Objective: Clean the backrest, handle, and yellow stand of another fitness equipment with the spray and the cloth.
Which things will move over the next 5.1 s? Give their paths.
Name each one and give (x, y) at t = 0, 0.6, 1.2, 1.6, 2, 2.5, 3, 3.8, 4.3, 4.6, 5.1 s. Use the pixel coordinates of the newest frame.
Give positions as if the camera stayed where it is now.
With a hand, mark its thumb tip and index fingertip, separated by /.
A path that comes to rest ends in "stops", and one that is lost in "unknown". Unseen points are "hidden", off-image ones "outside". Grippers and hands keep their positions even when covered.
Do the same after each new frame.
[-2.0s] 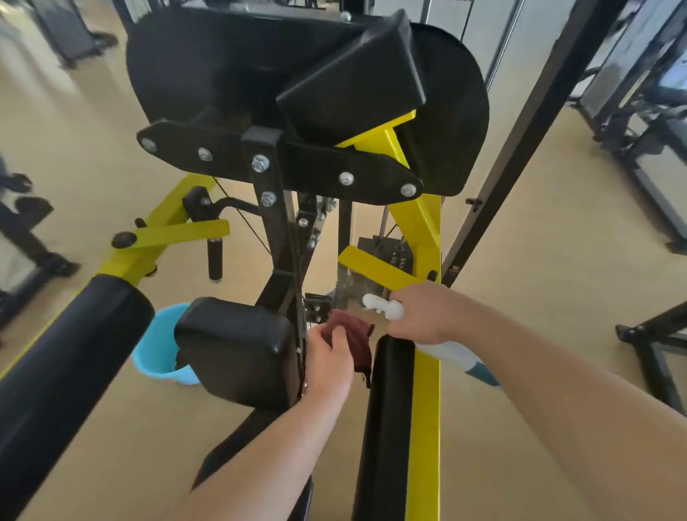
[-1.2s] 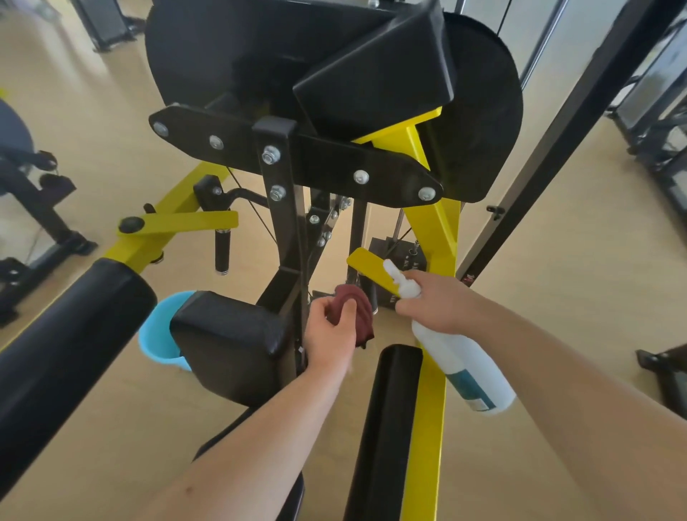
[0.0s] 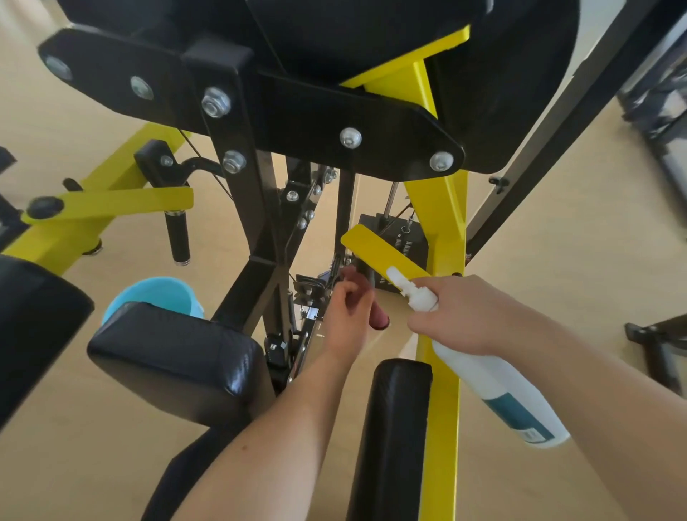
dark red cloth: (370, 303) (355, 307) (365, 322) (362, 313) (353, 322) (356, 317) (351, 310) (343, 330) (246, 260) (101, 221) (109, 269)
white spray bottle: (485, 374) (454, 342) (455, 352) (456, 349) (454, 354) (452, 357) (454, 357) (462, 365) (400, 353) (280, 311) (200, 277)
left hand: (372, 291)/(365, 294) (360, 310)/(355, 310) (364, 311)/(358, 308) (360, 307)/(340, 317) (355, 321)/(338, 328) (365, 308)/(341, 313) (365, 303)/(332, 289) (337, 311)/(332, 314) (226, 226)/(227, 229) (70, 184)/(79, 192) (93, 255)/(112, 256)
right hand: (402, 313)/(400, 291) (375, 296)/(393, 283) (378, 323)/(381, 305) (376, 318)/(380, 299) (375, 321)/(376, 303) (376, 326)/(384, 318) (377, 325)/(386, 315) (384, 323)/(375, 294) (308, 312)/(295, 278) (184, 269)/(175, 217) (133, 268)/(151, 253)

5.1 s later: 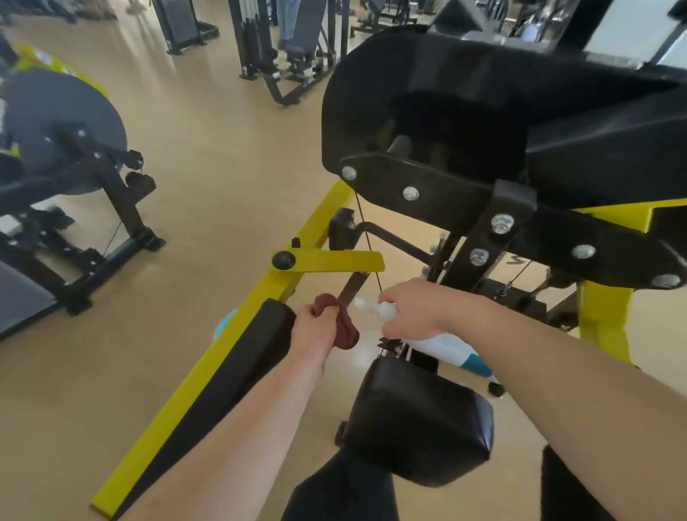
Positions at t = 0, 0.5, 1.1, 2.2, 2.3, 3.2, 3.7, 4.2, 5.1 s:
dark red cloth: (339, 320) (342, 307) (349, 283) (348, 297) (357, 282) (348, 309) (343, 331) (347, 328) outside
white spray bottle: (435, 343) (426, 327) (421, 309) (423, 315) (422, 314) (423, 314) (419, 319) (456, 352) outside
left hand: (334, 308)/(337, 308) (336, 297)/(332, 294) (355, 295)/(352, 280) (358, 295)/(357, 291) (366, 286)/(367, 282) (350, 301)/(346, 293) (339, 326)/(342, 315) (343, 317)/(350, 308) (318, 512)/(328, 503)
right hand: (383, 328)/(383, 314) (372, 294)/(376, 285) (369, 279)/(373, 275) (369, 285)/(368, 264) (370, 284)/(367, 272) (373, 286)/(369, 258) (371, 292)/(360, 261) (406, 321)/(395, 279) outside

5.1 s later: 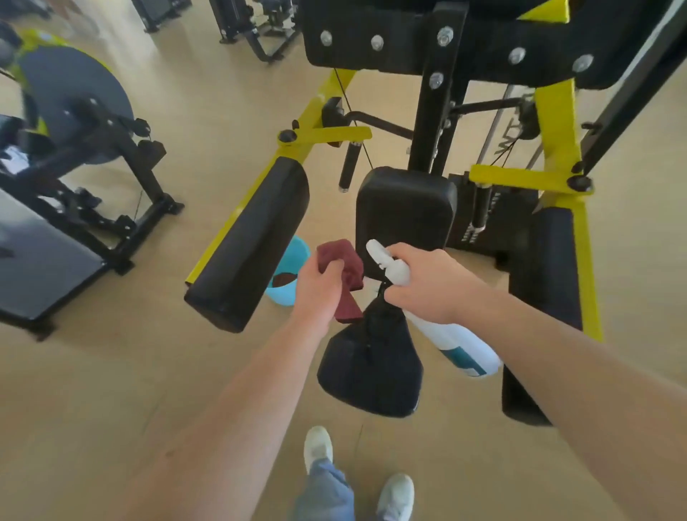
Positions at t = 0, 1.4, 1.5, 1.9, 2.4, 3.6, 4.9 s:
dark red cloth: (343, 275) (332, 341) (326, 341) (352, 349) (382, 373) (407, 334) (399, 353)
white spray bottle: (440, 328) (372, 427) (365, 430) (393, 440) (403, 422) (429, 389) (428, 389)
left hand: (335, 257)/(340, 250) (325, 330)/(327, 326) (319, 332)/(323, 327) (362, 342)/(350, 347) (367, 365)/(371, 351) (409, 343)/(412, 332) (396, 365)/(400, 354)
right hand: (385, 286)/(382, 255) (355, 387)/(357, 381) (344, 393)/(348, 392) (379, 401)/(381, 399) (393, 387)/(397, 380) (417, 361)/(420, 350) (416, 357)/(419, 348)

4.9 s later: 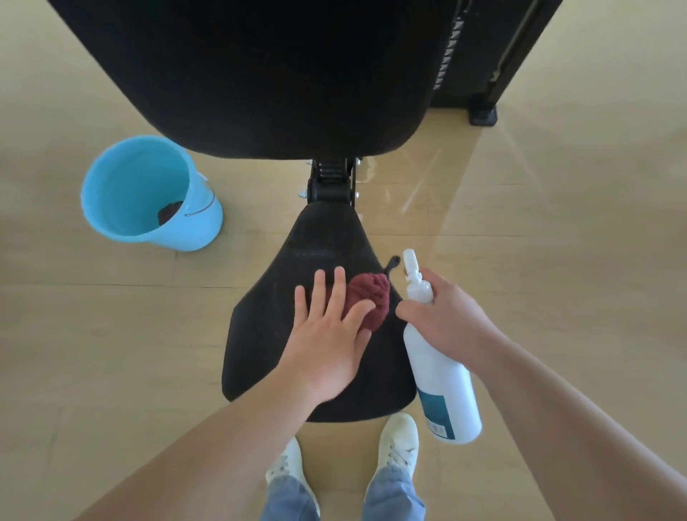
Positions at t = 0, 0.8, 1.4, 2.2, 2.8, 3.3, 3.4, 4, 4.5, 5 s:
dark red cloth: (366, 299) (413, 328) (270, 345) (320, 331) (306, 241) (324, 241) (338, 282) (353, 225) (404, 351) (361, 271)
white spray bottle: (438, 363) (469, 413) (385, 434) (397, 412) (384, 362) (401, 350) (407, 360) (441, 348) (464, 388) (445, 407)
left hand: (366, 323)/(368, 299) (412, 345)/(426, 324) (269, 375)/(265, 338) (314, 359)/(317, 316) (313, 259)/(310, 223) (328, 265)/(330, 232) (333, 313)/(347, 272) (359, 236)/(361, 204) (390, 382)/(417, 350) (351, 295)/(366, 267)
right hand: (402, 305)/(403, 285) (445, 344)/(451, 326) (359, 368)/(353, 339) (369, 349)/(367, 322) (351, 301)/(345, 283) (365, 295)/(370, 286) (370, 302)/(378, 298) (410, 291)/(408, 262) (431, 323)/(428, 295) (409, 340)/(407, 312)

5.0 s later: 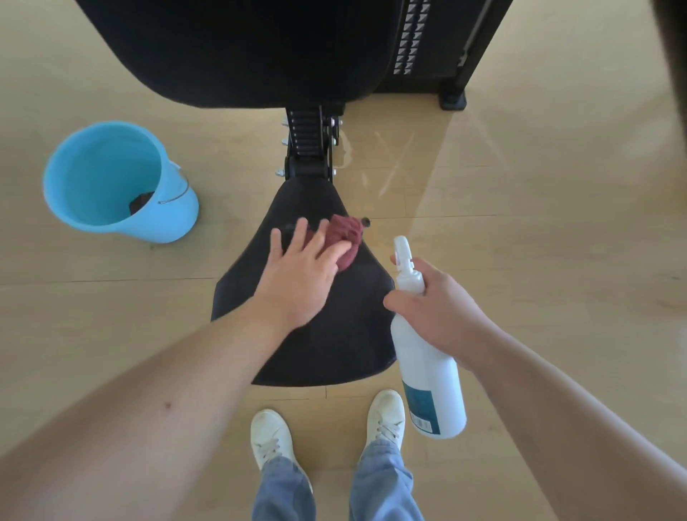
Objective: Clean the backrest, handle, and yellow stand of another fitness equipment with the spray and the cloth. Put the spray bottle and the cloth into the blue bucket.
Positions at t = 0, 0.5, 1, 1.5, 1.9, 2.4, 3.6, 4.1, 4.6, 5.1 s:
dark red cloth: (340, 240) (323, 265) (298, 264) (292, 244) (270, 291) (311, 254) (351, 298) (288, 262) (246, 344) outside
white spray bottle: (425, 353) (390, 344) (386, 338) (375, 338) (375, 349) (401, 357) (405, 360) (401, 365) (394, 488) outside
left hand: (332, 262)/(346, 236) (316, 279)/(328, 248) (292, 293)/(299, 264) (282, 262)/(291, 233) (266, 320)/(272, 286) (311, 275)/(317, 243) (343, 322)/(358, 282) (288, 287)/(289, 245) (229, 345)/(243, 299) outside
right hand: (389, 295)/(386, 270) (355, 289)/(353, 272) (352, 287)/(348, 263) (343, 288)/(342, 265) (340, 297)/(334, 276) (369, 305)/(370, 283) (371, 298)/(371, 277) (367, 303)/(368, 277) (298, 397)/(287, 319) outside

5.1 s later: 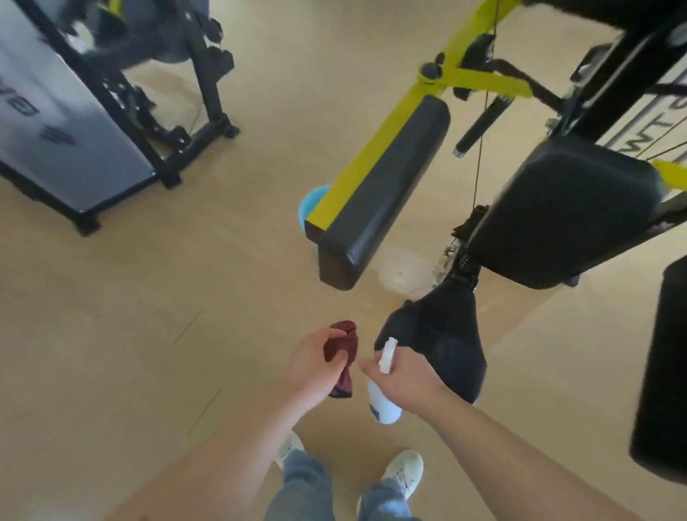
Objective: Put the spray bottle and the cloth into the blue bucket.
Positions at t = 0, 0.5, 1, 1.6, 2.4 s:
dark red cloth: (341, 353) (189, 307) (168, 218) (212, 152) (270, 209)
white spray bottle: (384, 389) (225, 311) (197, 207) (230, 155) (289, 233)
left hand: (342, 350)/(350, 333) (188, 302)/(196, 283) (166, 215)/(170, 201) (214, 152)/(218, 140) (271, 209)/(273, 202)
right hand: (364, 360)/(390, 380) (229, 301)/(234, 310) (200, 190)/(205, 195) (238, 159)/(237, 160) (287, 233)/(290, 238)

